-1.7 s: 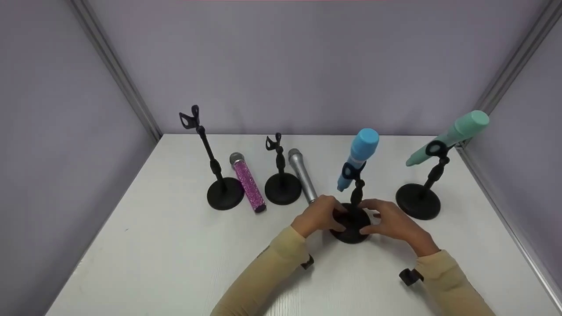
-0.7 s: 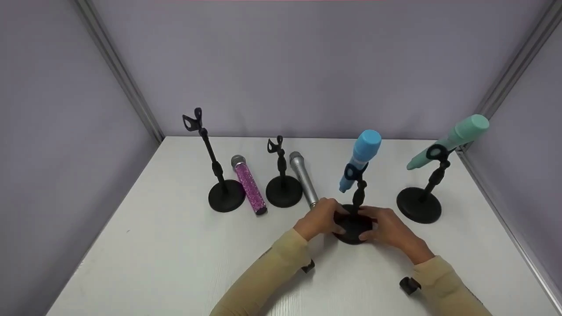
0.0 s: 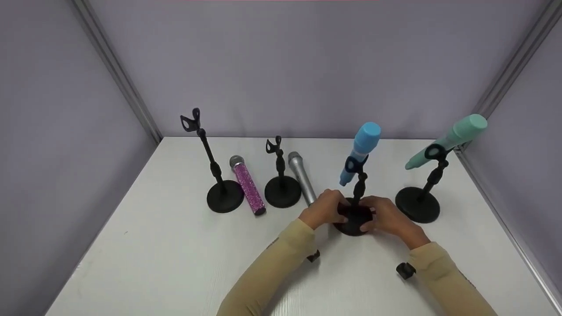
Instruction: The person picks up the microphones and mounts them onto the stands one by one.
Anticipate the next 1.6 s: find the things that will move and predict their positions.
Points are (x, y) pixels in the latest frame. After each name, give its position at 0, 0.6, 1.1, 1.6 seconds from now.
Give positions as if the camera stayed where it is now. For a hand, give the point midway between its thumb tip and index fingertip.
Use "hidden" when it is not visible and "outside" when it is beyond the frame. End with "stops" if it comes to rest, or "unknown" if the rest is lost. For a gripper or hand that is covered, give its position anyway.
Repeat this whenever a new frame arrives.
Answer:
black stand with blue microphone: (359, 186) (362, 177) (362, 169) (361, 162)
left hand: (348, 215) (350, 206) (349, 197) (350, 190)
right hand: (358, 215) (361, 206) (361, 197) (360, 190)

